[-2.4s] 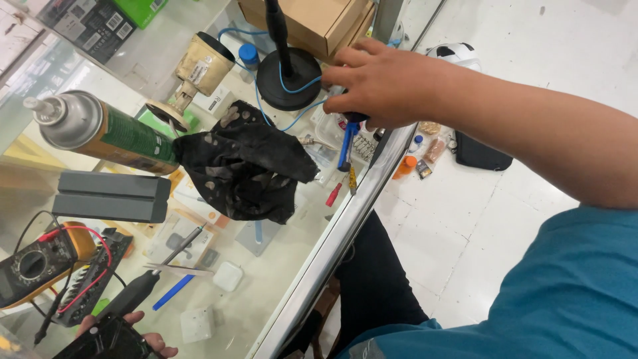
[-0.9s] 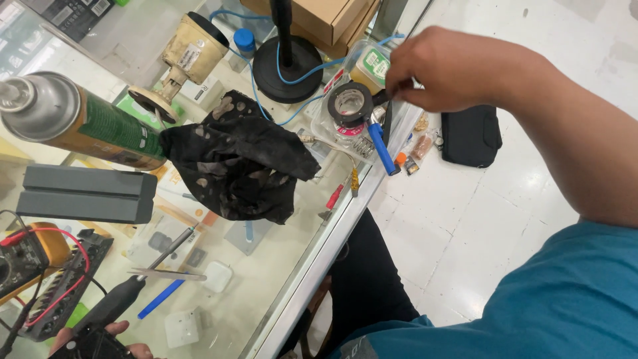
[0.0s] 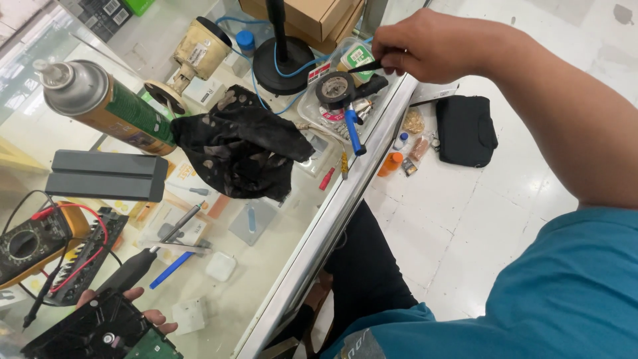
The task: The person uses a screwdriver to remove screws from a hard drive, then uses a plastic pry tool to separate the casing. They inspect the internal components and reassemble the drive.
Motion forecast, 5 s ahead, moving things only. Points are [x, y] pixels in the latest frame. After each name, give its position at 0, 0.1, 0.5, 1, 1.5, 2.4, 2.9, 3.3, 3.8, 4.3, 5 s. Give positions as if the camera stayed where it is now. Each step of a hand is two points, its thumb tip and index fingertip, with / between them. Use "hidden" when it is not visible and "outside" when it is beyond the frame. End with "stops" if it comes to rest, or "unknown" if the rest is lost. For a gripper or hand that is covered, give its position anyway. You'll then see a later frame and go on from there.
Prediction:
3.5-inch hard drive: [105, 334] [105, 333] [106, 333] [107, 332] [109, 330] outside outside outside outside outside [164, 358]
black tweezers: [375, 65] [402, 51] [387, 41] [370, 30] [362, 27] [219, 238] hidden hidden hidden hidden hidden
left hand: [88, 292]/[141, 289] [88, 293]/[142, 289] [95, 293]/[149, 288] [90, 293]/[145, 290] [91, 292]/[147, 291] outside/[7, 350] outside/[21, 338] outside outside outside/[82, 351] outside/[100, 337]
right hand: [388, 65]/[383, 63] [390, 65]/[387, 54] [371, 88]/[346, 40] [369, 68]/[350, 24] [358, 35]/[344, 28] outside outside/[18, 357] outside/[58, 358] outside/[81, 346] [130, 314]/[121, 344] [157, 289]/[149, 316]

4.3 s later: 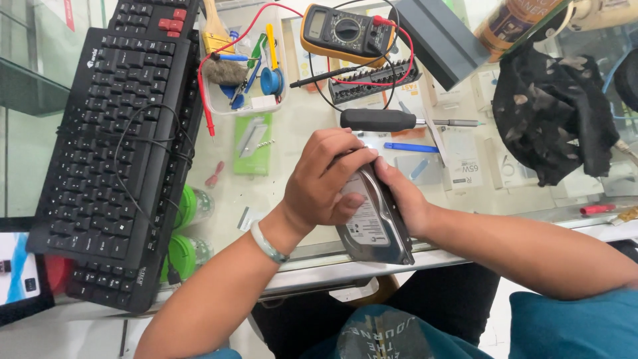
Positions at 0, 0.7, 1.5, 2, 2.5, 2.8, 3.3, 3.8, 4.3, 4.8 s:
3.5-inch hard drive: [374, 211] [373, 210] [421, 174] [416, 180] [420, 186] [424, 188] [411, 178] [392, 171] [386, 180] [378, 170]
left hand: [364, 208]/[378, 151] [375, 217]/[374, 153] [367, 189]/[348, 151] [376, 192]/[367, 141] [379, 206]/[370, 149] [381, 211]/[370, 153] [376, 212]/[357, 159] [357, 186]/[346, 148] [353, 180]/[347, 159] [367, 199]/[355, 172]
right hand: [385, 157]/[349, 169] [387, 157]/[354, 168] [484, 127]/[391, 113] [484, 142]/[394, 123] [496, 152]/[400, 124] [496, 170]/[404, 131] [468, 122]/[403, 118] [457, 132]/[402, 126] [453, 148]/[414, 145] [439, 143]/[389, 135]

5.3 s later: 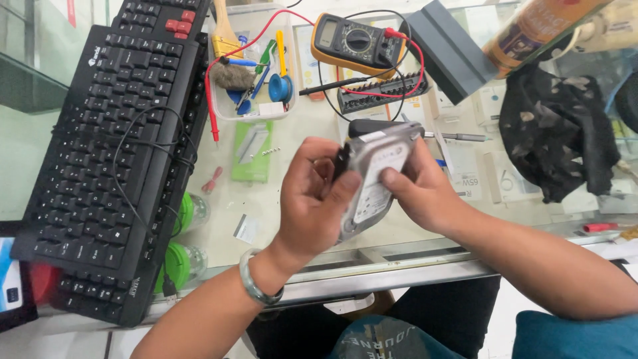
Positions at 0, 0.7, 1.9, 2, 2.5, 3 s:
3.5-inch hard drive: [375, 179] [433, 112] [460, 118] [503, 115] outside outside
left hand: [355, 176]/[350, 155] [376, 177]/[371, 150] [384, 191]/[387, 167] [387, 198]/[389, 162] [405, 224]/[419, 199] [405, 217]/[418, 193]
right hand: [401, 168]/[386, 133] [495, 81]/[449, 70] [551, 99]/[438, 65] [596, 96]/[469, 54] outside outside

